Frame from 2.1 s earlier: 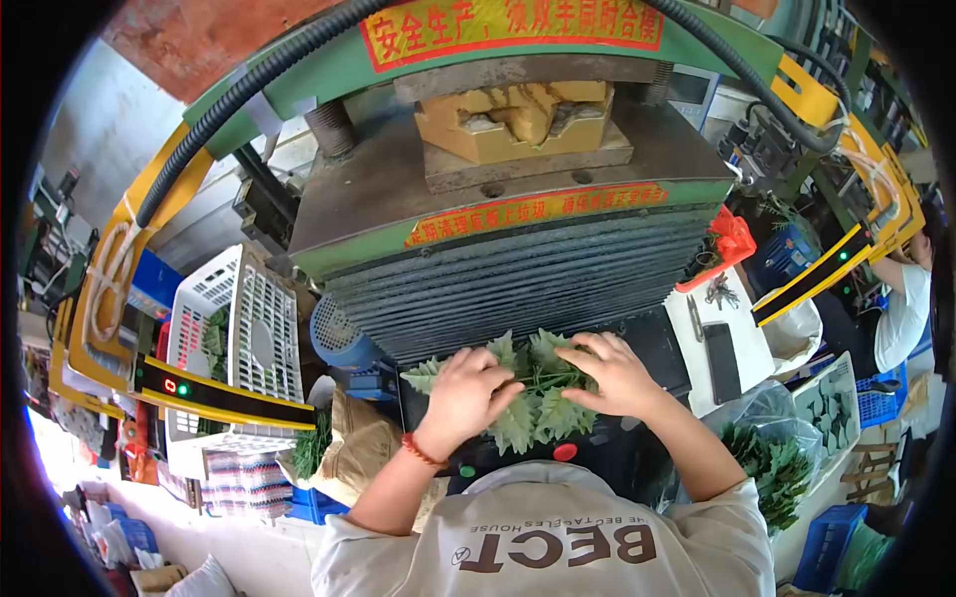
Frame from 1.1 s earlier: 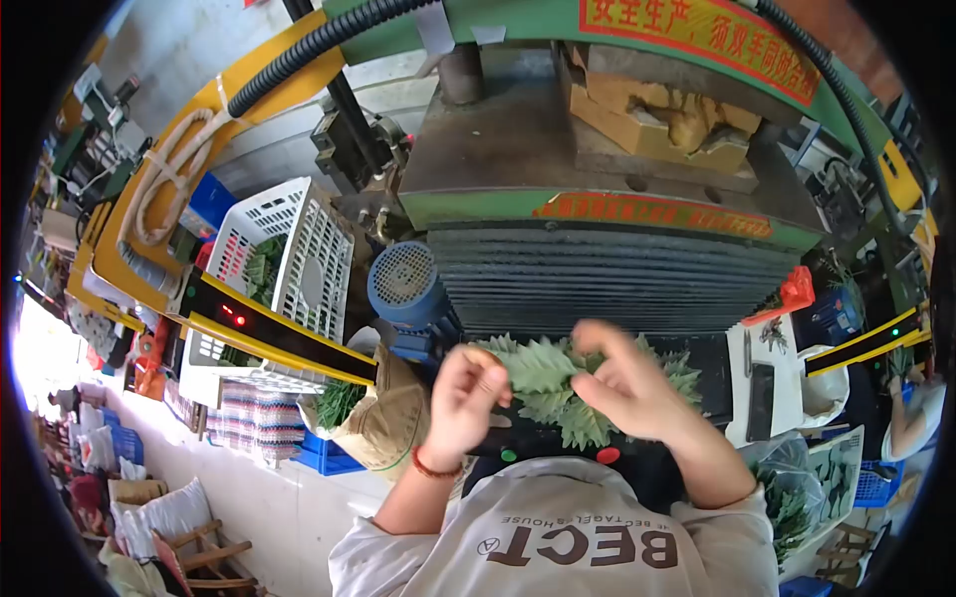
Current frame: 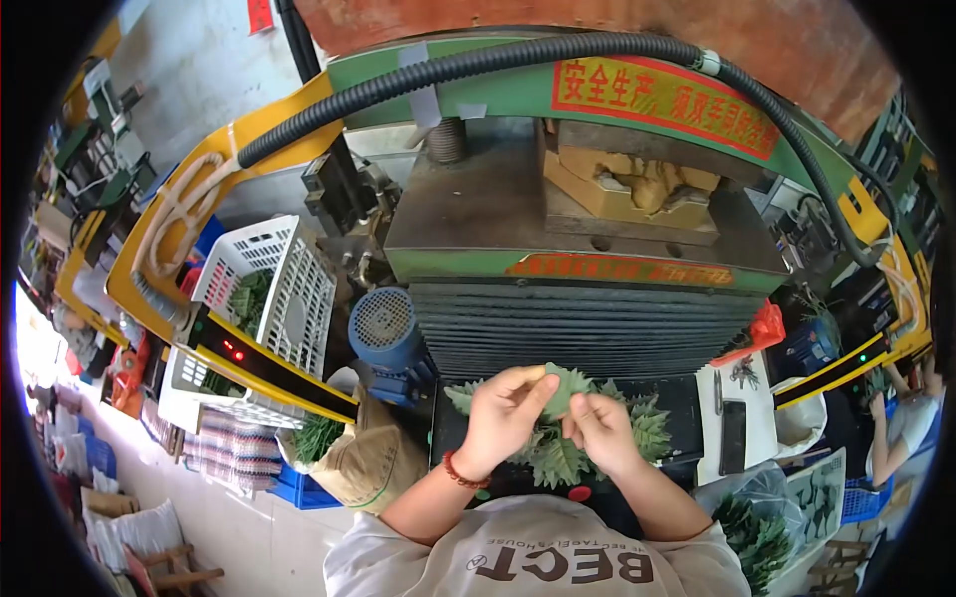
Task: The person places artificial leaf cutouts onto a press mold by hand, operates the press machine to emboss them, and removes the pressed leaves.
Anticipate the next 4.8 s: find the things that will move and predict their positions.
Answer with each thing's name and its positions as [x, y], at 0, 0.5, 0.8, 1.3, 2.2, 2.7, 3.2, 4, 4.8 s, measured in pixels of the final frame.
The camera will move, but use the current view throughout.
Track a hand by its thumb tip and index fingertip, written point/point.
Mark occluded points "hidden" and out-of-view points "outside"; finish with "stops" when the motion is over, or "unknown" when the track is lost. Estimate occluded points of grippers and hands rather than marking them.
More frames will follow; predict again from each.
small stack of green leaf cutouts: [562, 388] [511, 364] [558, 405] [531, 363] [546, 297] [527, 290] [518, 292] [513, 289] [503, 297]
left hand: [537, 368]/[544, 385] [497, 345]/[499, 349] [549, 396]/[541, 387] [531, 375]/[531, 367] [529, 297]/[530, 288] [513, 289]/[512, 286] [499, 292]/[500, 290] [509, 290]/[502, 290] [487, 281]/[491, 277]
right hand: [585, 398]/[579, 412] [594, 403]/[591, 395] [589, 404]/[584, 398] [617, 425]/[616, 415] [657, 123]/[664, 116] [667, 176]/[638, 152] [612, 140]/[596, 130] [565, 218]/[554, 205] [552, 210]/[534, 223]

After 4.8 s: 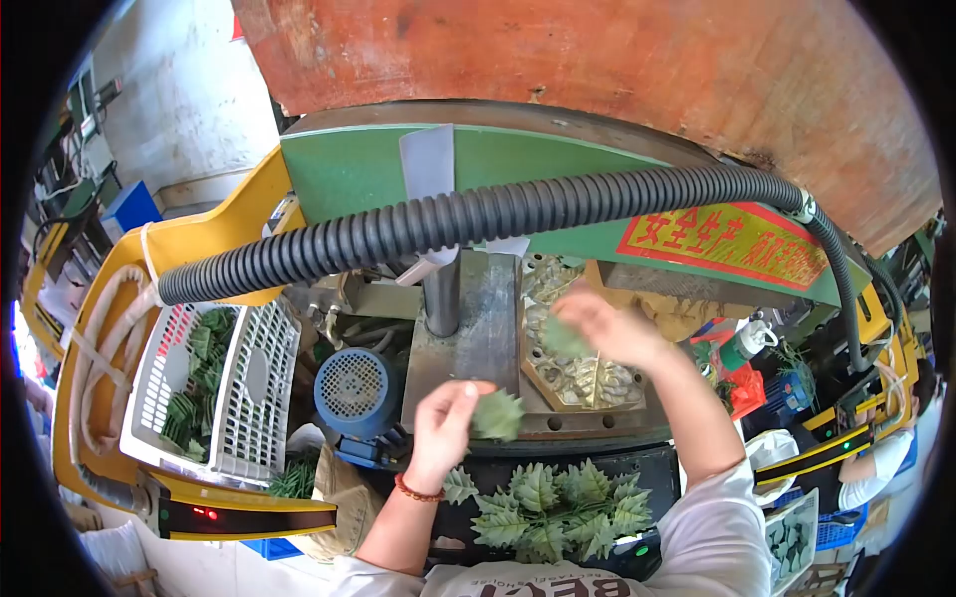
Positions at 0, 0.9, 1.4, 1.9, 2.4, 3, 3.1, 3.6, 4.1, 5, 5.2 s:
small stack of green leaf cutouts: [497, 415] [497, 430] [496, 433] [493, 445] [534, 482] [495, 440] [503, 443] [510, 445] [516, 407] [519, 442] [528, 448]
green leaf cutout: [565, 337] [545, 288] [552, 287] [560, 291] stops
green leaf cutout: hidden hidden hidden hidden hidden hidden hidden [569, 462] [594, 399] [623, 307] [623, 307]
green leaf cutout: hidden hidden hidden hidden hidden hidden hidden hidden hidden [572, 443] [590, 452]
left hand: [478, 391]/[483, 385] [483, 416]/[479, 428] [481, 418]/[481, 428] [484, 428]/[478, 435] [524, 450]/[519, 449] [488, 435]/[484, 430] [495, 434]/[491, 430] [501, 421]/[502, 418] [494, 400]/[493, 407] [513, 425]/[507, 437] [519, 426]/[514, 437]
right hand: [557, 314]/[534, 326] [566, 281]/[558, 277] [570, 281]/[561, 275] [556, 400]/[542, 402] [556, 475]/[554, 439] [561, 337]/[558, 327] [559, 350]/[554, 338] [574, 440]/[575, 432] [621, 287]/[620, 281] [592, 452]/[593, 441] [589, 441]/[591, 433]

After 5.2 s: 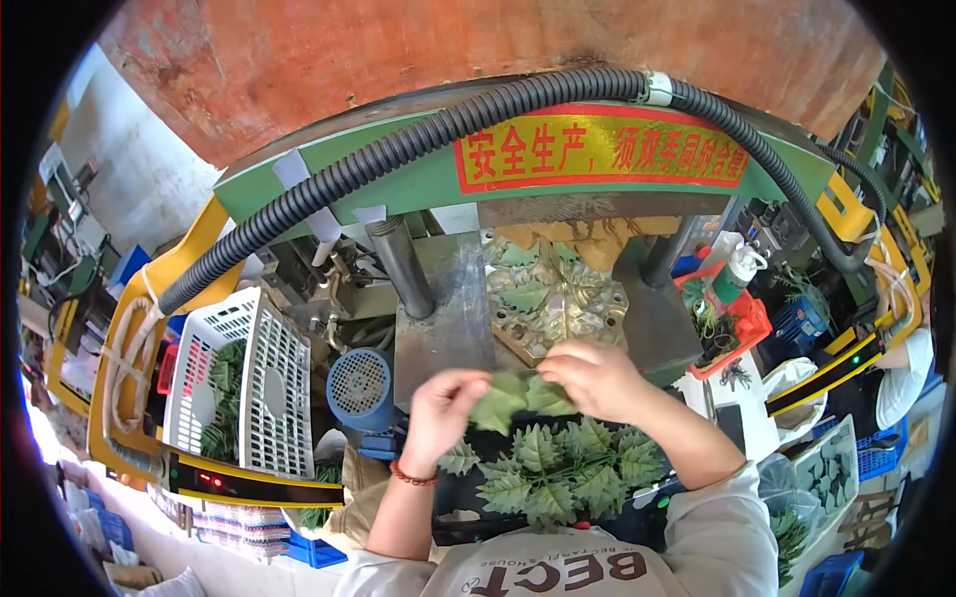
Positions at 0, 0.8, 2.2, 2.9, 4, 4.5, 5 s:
small stack of green leaf cutouts: [497, 403] [520, 413] [477, 396] [569, 330] stops
green leaf cutout: [550, 397] [587, 287] stops
sprig of pressed green leaves: hidden hidden hidden hidden hidden [601, 481] [569, 465]
left hand: [485, 383]/[482, 394] [509, 388]/[506, 396] [455, 388]/[455, 382] [585, 265]/[590, 276] [538, 299]/[531, 301] [484, 521]/[467, 524] [489, 545]/[471, 552]
right hand: [550, 387]/[547, 378] [530, 398]/[537, 386] [571, 367]/[568, 336] [584, 332]/[592, 292] [583, 200]/[564, 189] [624, 466]/[636, 470] [657, 508]/[676, 508]

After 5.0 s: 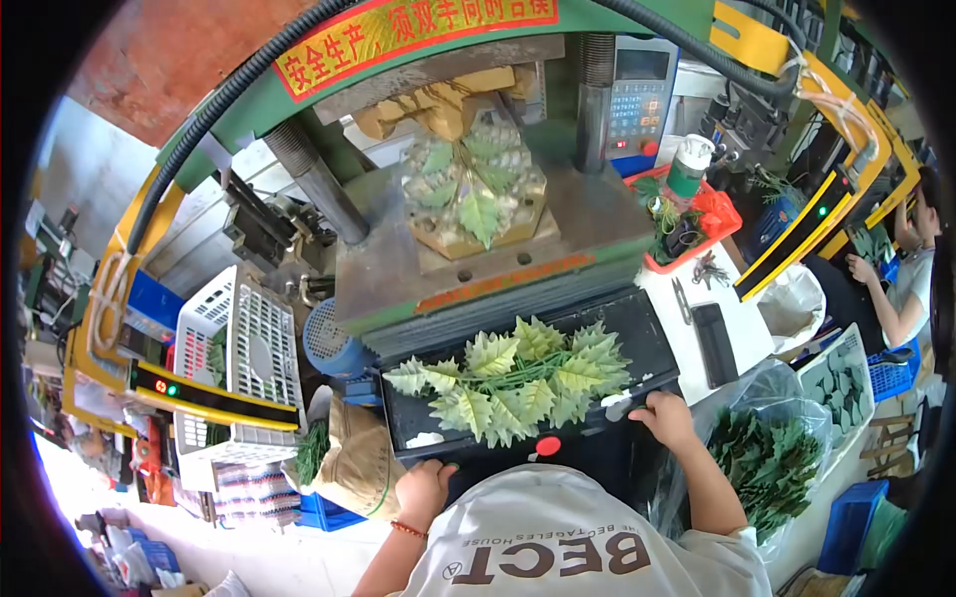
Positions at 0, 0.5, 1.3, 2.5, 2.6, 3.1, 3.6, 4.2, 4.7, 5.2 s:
small stack of green leaf cutouts: [408, 378] [408, 378] [408, 378] [461, 372] [466, 365] [480, 375] [466, 338] [471, 344] [437, 317] [428, 277]
left hand: [455, 469]/[440, 479] [450, 468]/[436, 476] [494, 393]/[488, 385] [443, 367]/[438, 356] [443, 364]/[437, 356] [423, 361]/[415, 354] [431, 339]/[430, 330] [444, 331]/[445, 331] [397, 310]/[393, 313] [386, 254]/[389, 254]
right hand: [633, 418]/[656, 418] [635, 415]/[655, 412] [560, 373]/[558, 354] outside outside [457, 367]/[457, 339] [454, 310]/[454, 305] [472, 324]/[468, 320] [485, 280]/[477, 273] [497, 126]/[474, 102]

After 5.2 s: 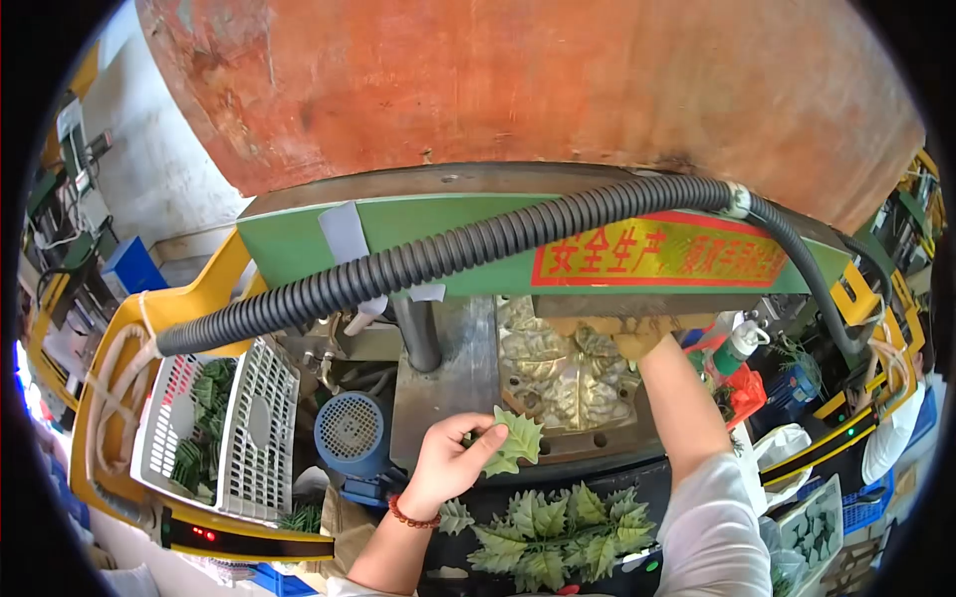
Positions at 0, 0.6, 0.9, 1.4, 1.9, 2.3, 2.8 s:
small stack of green leaf cutouts: [511, 442] [498, 428] [505, 423] [529, 440] [481, 413] [479, 437] [518, 461]
green leaf cutout: hidden hidden hidden hidden [534, 332] [527, 317] [525, 312]
left hand: [501, 435]/[502, 432] [485, 418]/[484, 418] [492, 413]/[491, 417] [518, 426]/[506, 431] [471, 417]/[464, 424] [471, 433]/[468, 439] [522, 458]/[516, 449]
right hand: [600, 288]/[591, 260] [668, 259]/[634, 238] [551, 322]/[530, 309] [539, 421]/[536, 417] [548, 348]/[544, 343] [544, 303]/[541, 294] [535, 364]/[526, 363]

